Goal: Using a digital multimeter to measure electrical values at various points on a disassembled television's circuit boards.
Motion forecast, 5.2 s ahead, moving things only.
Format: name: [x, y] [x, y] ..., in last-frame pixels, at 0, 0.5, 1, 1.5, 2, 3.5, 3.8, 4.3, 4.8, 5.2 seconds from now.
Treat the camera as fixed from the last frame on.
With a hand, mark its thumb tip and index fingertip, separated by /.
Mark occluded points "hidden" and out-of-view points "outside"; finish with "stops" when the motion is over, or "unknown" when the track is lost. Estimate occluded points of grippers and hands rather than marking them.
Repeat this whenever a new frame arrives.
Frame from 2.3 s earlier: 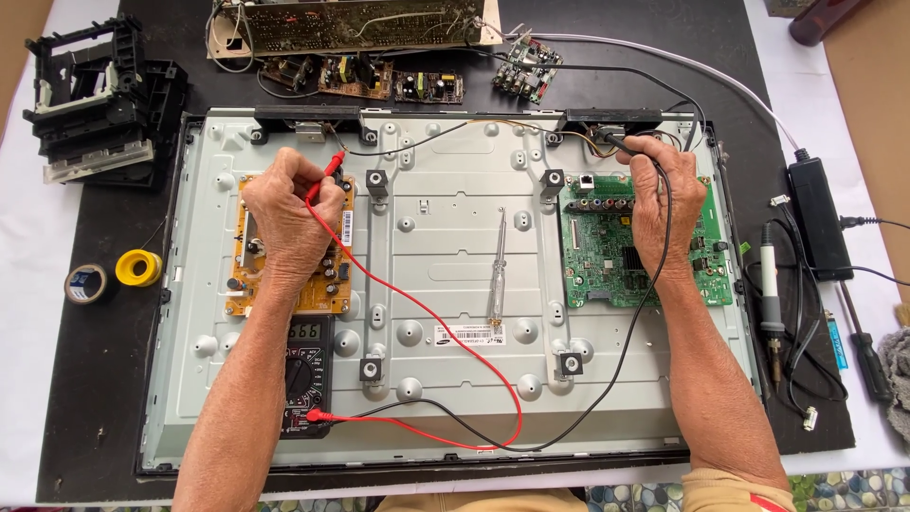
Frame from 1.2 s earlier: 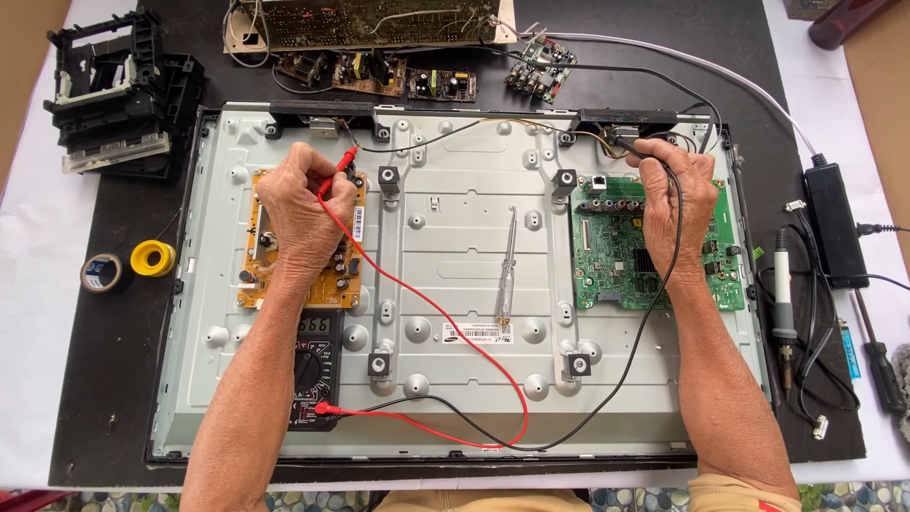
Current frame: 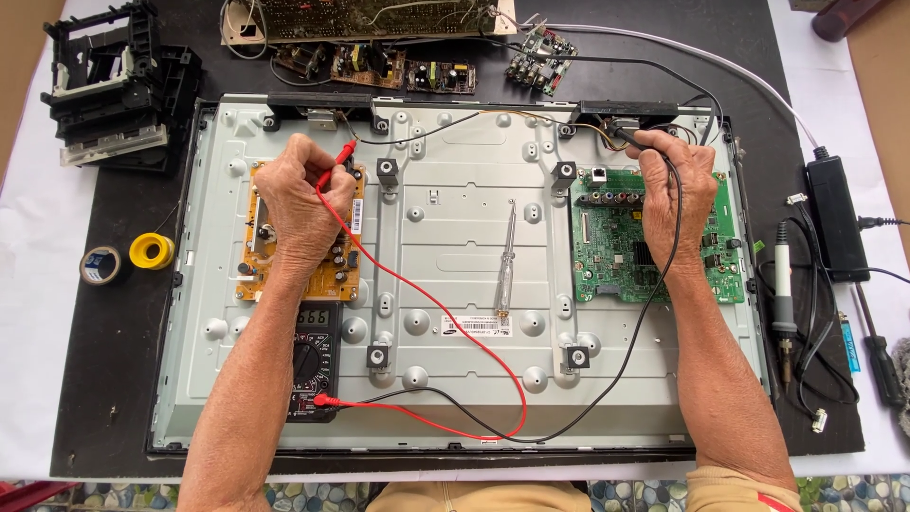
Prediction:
red multimeter probe: [340, 159] [331, 155] [321, 142] [321, 142] [324, 143] [340, 158] stops
black multimeter probe: [636, 144] [640, 143] [637, 142] [636, 144] [644, 144] [638, 142] [644, 142] [730, 130] [741, 154] [733, 159]
left hand: [339, 170]/[332, 171] [329, 162]/[321, 162] [321, 151]/[314, 153] [324, 150]/[315, 154] [324, 152]/[316, 153] [341, 170]/[333, 169] [341, 170]/[333, 170] [338, 170]/[332, 169] [333, 174]/[324, 175] [332, 176]/[324, 175]
right hand: [647, 149]/[636, 138] [649, 147]/[638, 136] [647, 147]/[635, 137] [648, 148]/[637, 137] [650, 148]/[639, 137] [649, 148]/[639, 138] [654, 146]/[642, 135] [755, 126]/[735, 120] [789, 133]/[761, 150] [775, 136]/[743, 160]

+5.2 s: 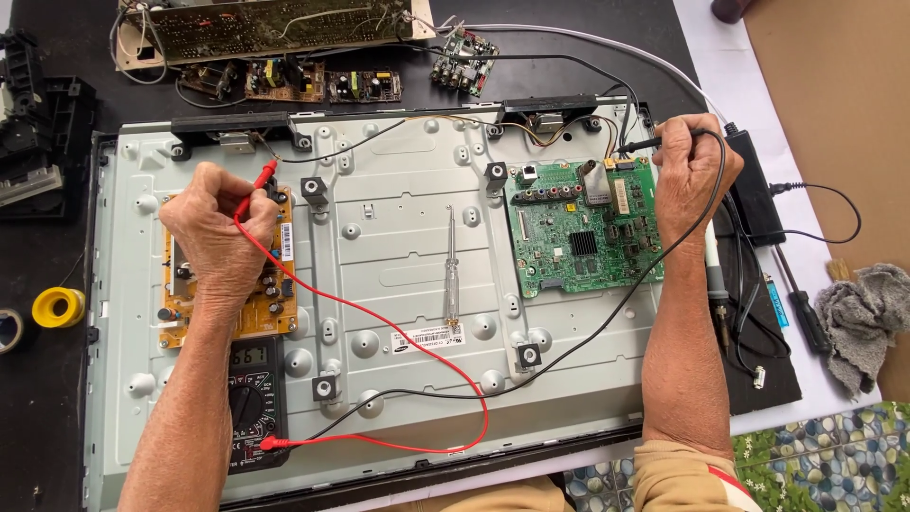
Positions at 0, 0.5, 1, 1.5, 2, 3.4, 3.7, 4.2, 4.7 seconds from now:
right hand: [681, 118]/[658, 142] [671, 122]/[654, 143] [671, 116]/[653, 133] [671, 116]/[656, 133] [660, 119]/[645, 141] [704, 119]/[686, 131] [685, 121]/[673, 137] [685, 122]/[673, 137] [678, 122]/[666, 138]

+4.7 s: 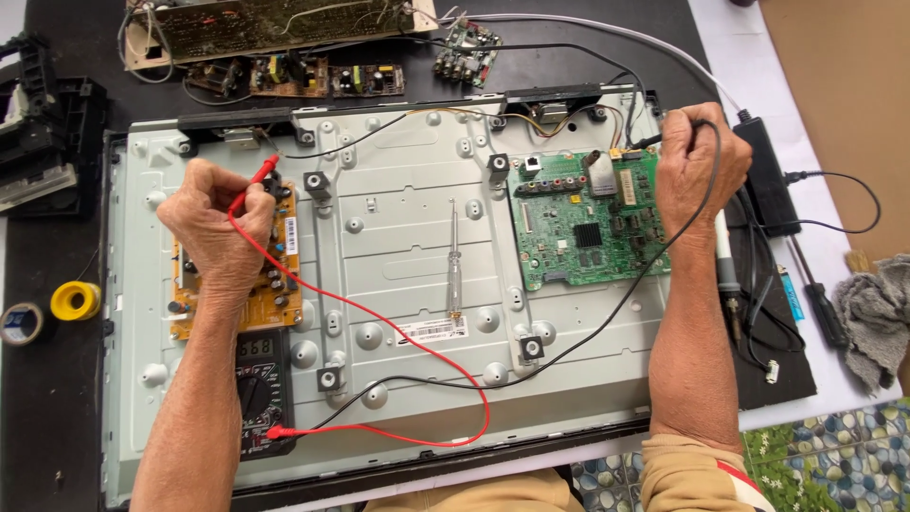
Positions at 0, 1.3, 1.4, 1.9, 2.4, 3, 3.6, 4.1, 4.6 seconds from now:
red multimeter probe: [260, 174] [209, 260] [214, 261] [191, 291] [213, 355] [194, 397] [203, 378] [158, 382] [160, 389]
left hand: [251, 193]/[243, 198] [203, 272]/[205, 272] [213, 273]/[212, 272] [191, 302]/[185, 305] [213, 367]/[210, 364] [181, 437]/[167, 437] [203, 412]/[181, 400] [160, 399]/[154, 385] [173, 387]/[155, 387]
right hand: [686, 113]/[674, 130] [689, 111]/[679, 128] [690, 109]/[678, 127] [689, 111]/[682, 125] [688, 112]/[680, 126] [680, 118]/[673, 130] [679, 116]/[675, 148] stops

